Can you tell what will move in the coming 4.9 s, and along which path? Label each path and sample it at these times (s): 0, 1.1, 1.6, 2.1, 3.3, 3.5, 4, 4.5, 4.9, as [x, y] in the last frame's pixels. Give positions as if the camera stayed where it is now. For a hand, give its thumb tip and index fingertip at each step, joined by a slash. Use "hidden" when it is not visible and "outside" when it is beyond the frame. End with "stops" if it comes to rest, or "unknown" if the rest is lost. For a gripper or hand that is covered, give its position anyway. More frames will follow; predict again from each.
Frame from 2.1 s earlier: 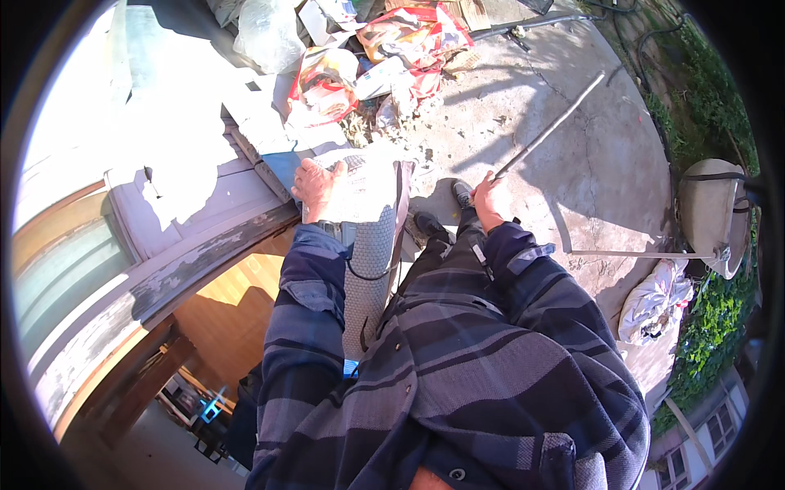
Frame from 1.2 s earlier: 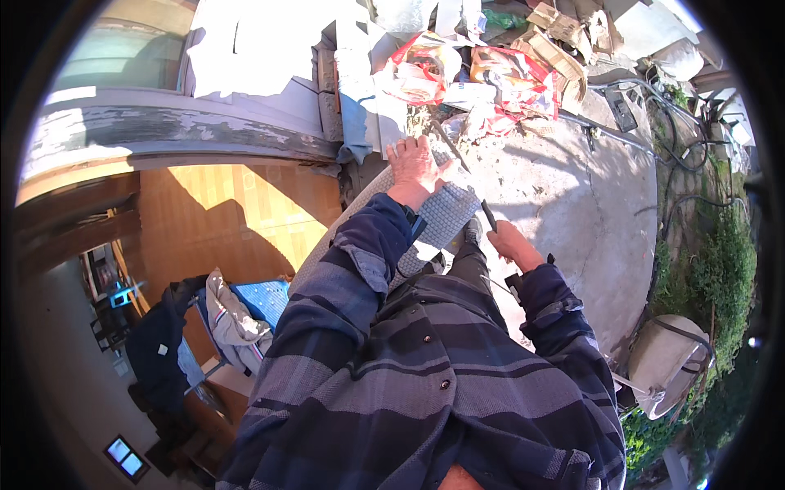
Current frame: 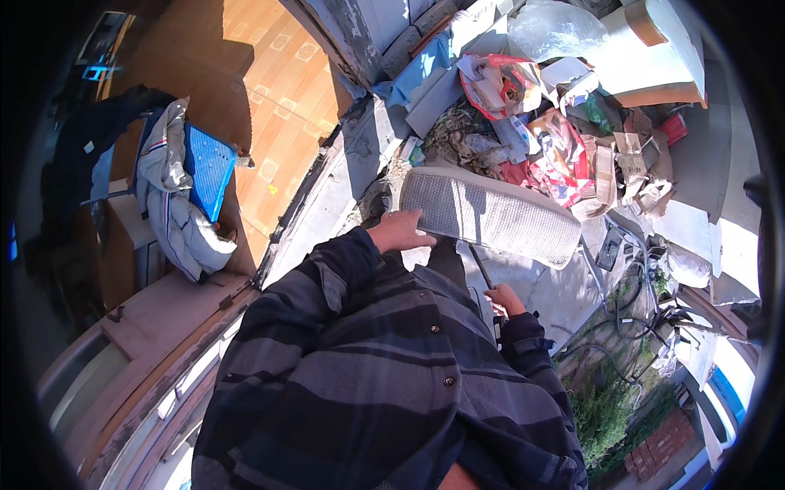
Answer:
thin wooden stick: [482, 272] [528, 282] [524, 222] [380, 181] [193, 232] [297, 68] [210, 54] [226, 69] [275, 123]
left hand: [431, 242]/[416, 210] [386, 265]/[377, 266] [402, 323]/[402, 326] [439, 334]/[438, 332] [484, 353]/[487, 350] [489, 356]/[492, 352] [509, 358]/[517, 358] [519, 363]/[526, 358] [510, 365]/[516, 362]
right hand: [484, 291]/[488, 300] [559, 314]/[569, 310] [595, 219]/[599, 211] [484, 160]/[489, 141] [386, 175]/[411, 161] [427, 165]/[427, 147] [330, 100]/[342, 90] [345, 102]/[353, 92] [337, 98]/[340, 84]

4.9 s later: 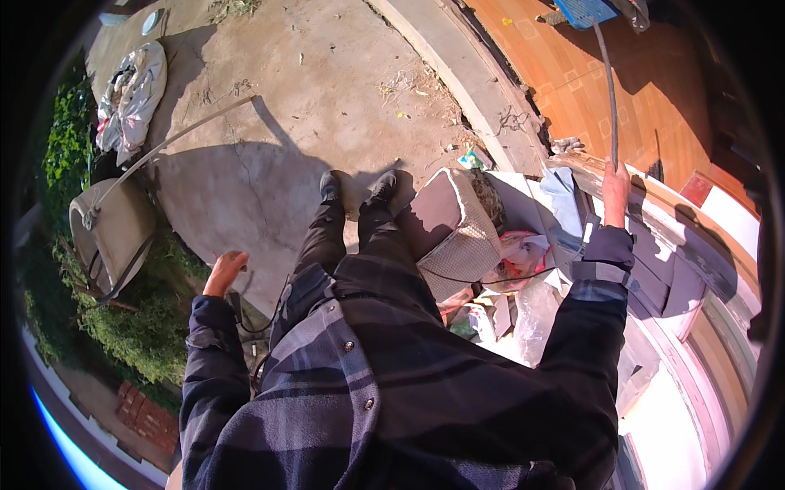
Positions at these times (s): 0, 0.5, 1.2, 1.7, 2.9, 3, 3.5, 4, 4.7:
beige woven sofa cushion: [454, 230] [454, 230] [454, 230] [454, 230] [454, 230] [454, 230] [425, 263] [415, 304] [400, 307]
thin wooden stick: [612, 104] [580, 138] [675, 288] [611, 421] [399, 314] [395, 313] [366, 323] [456, 337] [569, 345]
left hand: [246, 254]/[245, 258] [250, 241]/[248, 244] [265, 203]/[261, 211] [272, 166]/[273, 167] [346, 198]/[340, 184] [370, 199]/[366, 180] [441, 199]/[454, 174] [390, 303]/[398, 298] [370, 328]/[375, 327]
right hand: [603, 164]/[606, 170] [584, 201]/[587, 204] [597, 278]/[594, 280] [539, 351]/[534, 347] [369, 337]/[364, 342] [359, 340]/[355, 345] [330, 349]/[323, 353] [436, 370]/[441, 369] [511, 367]/[523, 358]

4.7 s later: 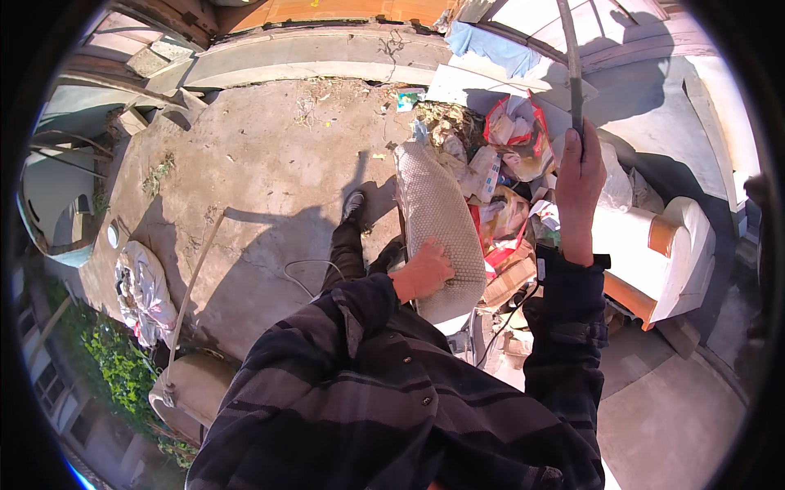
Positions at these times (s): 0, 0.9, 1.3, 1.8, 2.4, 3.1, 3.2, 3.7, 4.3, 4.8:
beige woven sofa cushion: [438, 230] [442, 231] [438, 233] [443, 230] [443, 230] [443, 234] [444, 226] [446, 229] [447, 224] [454, 220]
thin wooden stick: [574, 67] [483, 220] [564, 79] [540, 62] [614, 84] [471, 211] [467, 167] [478, 211] [440, 94] [453, 72]
left hand: [440, 283]/[443, 276] [442, 290]/[444, 283] [439, 296]/[443, 289] [445, 291]/[445, 289] [443, 287]/[444, 284] [442, 288]/[444, 282] [441, 287]/[444, 282] [446, 287]/[449, 280] [452, 283]/[454, 279] [464, 277]/[464, 276]
right hand: [567, 151]/[569, 135] [513, 269]/[520, 275] [538, 168]/[539, 174] [545, 142]/[544, 150] [549, 151]/[543, 162] [488, 210]/[497, 211] [495, 202]/[502, 203] [513, 267]/[520, 268] [492, 192]/[497, 195] [526, 149]/[533, 158]

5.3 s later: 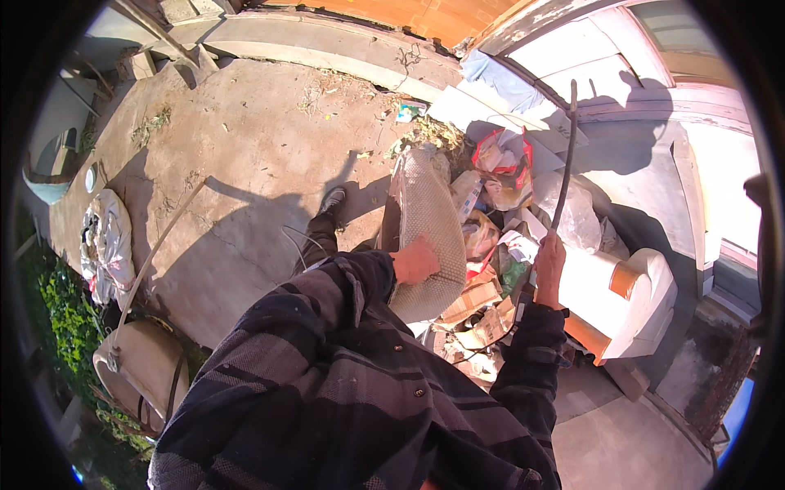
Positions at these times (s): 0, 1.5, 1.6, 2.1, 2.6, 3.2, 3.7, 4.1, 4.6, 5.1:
beige woven sofa cushion: [426, 230] [382, 215] [365, 201] [186, 124] [158, 97] [173, 102] [196, 103] [200, 104] [178, 112] [187, 110]
thin wooden stick: [568, 165] [455, 241] [454, 232] [370, 84] [284, 64] [285, 28] [275, 20] [302, 2] [218, 20] [152, 107]
left hand: [424, 272]/[426, 270] [384, 255]/[386, 252] [371, 243]/[373, 239] [229, 120]/[228, 123] [172, 100]/[172, 109] [195, 74]/[198, 80] [174, 168]/[177, 173] [178, 174]/[179, 177] [174, 167]/[173, 169] [188, 163]/[190, 160]
right hand: [549, 239]/[538, 252] [439, 295]/[432, 308] [438, 289]/[431, 301] [366, 167]/[372, 184] [310, 74]/[323, 83] [306, 28]/[316, 26] [294, 10]/[304, 4] outside outside [151, 58]/[162, 43]

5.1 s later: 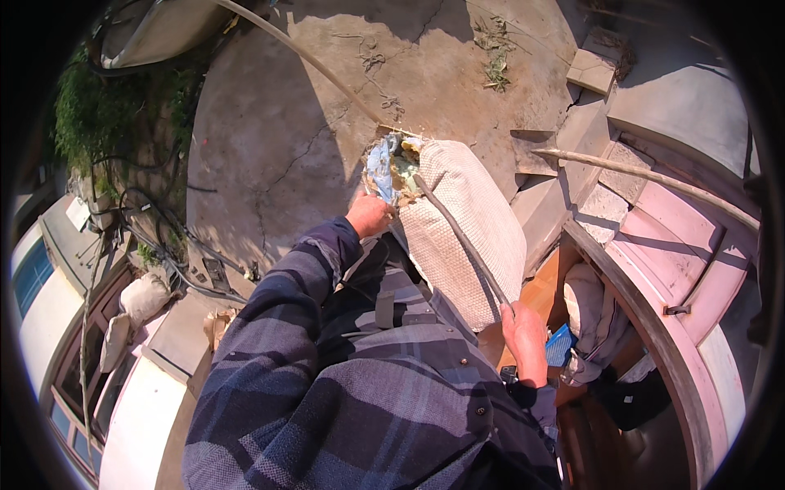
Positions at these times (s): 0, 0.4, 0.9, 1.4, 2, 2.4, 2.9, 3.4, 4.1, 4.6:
beige woven sofa cushion: [451, 227] [451, 229] [446, 229] [428, 209] [424, 199] [427, 196] [414, 169] [428, 179] [481, 208] [488, 206]
thin wooden stick: [464, 243] [459, 242] [453, 253] [503, 289] [452, 331] [449, 334] [448, 323] [485, 317] [515, 318] [536, 319]
left hand: [387, 220]/[391, 216] [382, 226]/[391, 219] [395, 202]/[389, 196] [424, 215]/[415, 206] [416, 219]/[414, 209] [434, 222]/[429, 216] [451, 215]/[443, 206] [459, 216]/[452, 209] [501, 260]/[499, 257] [500, 264]/[499, 263]
right hand: [506, 306]/[513, 316] [492, 323]/[493, 333] [477, 338]/[478, 347] [473, 348]/[472, 357] [436, 364]/[436, 369] [439, 356]/[439, 359] [442, 350]/[440, 352] [471, 350]/[470, 354] [496, 344]/[491, 353] [500, 360]/[495, 363]

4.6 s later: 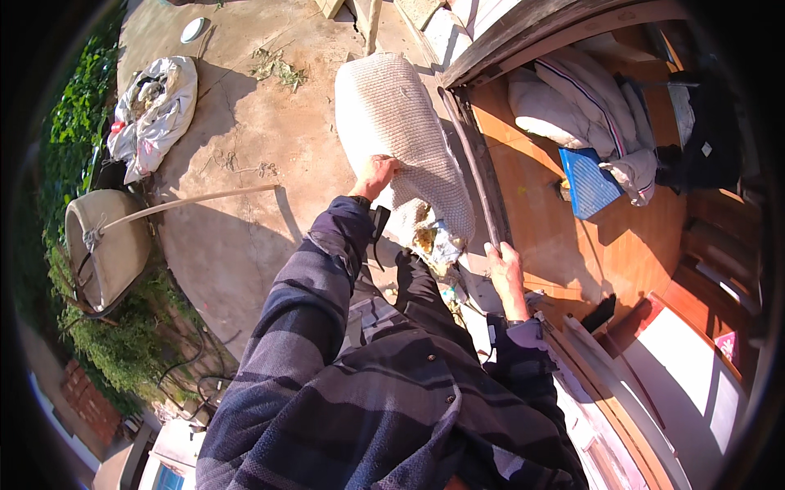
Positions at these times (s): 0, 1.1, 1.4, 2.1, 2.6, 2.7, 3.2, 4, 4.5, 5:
beige woven sofa cushion: [402, 149] [395, 142] [395, 142] [397, 166] [420, 153] [420, 153] [423, 154] [431, 154] [438, 151] [443, 153]
thin wooden stick: [476, 171] [489, 266] [464, 279] [479, 261] [487, 243] [491, 249] [494, 252] [484, 248] [486, 237] [504, 252]
left hand: [394, 171]/[396, 172] [313, 267]/[315, 273] [301, 282]/[303, 288] [290, 310]/[293, 314] [281, 315]/[285, 319] [283, 317]/[287, 321] [279, 294]/[283, 298] [300, 289]/[303, 294] [317, 278]/[319, 282] [332, 278]/[333, 284]
right hand: [490, 246]/[497, 255] [507, 338]/[512, 342] [487, 344]/[495, 346] [482, 315]/[485, 327] [487, 281]/[489, 296] [488, 286]/[490, 301] [493, 298]/[496, 312] [498, 305]/[502, 307] [501, 291]/[505, 291] [523, 305]/[526, 307]

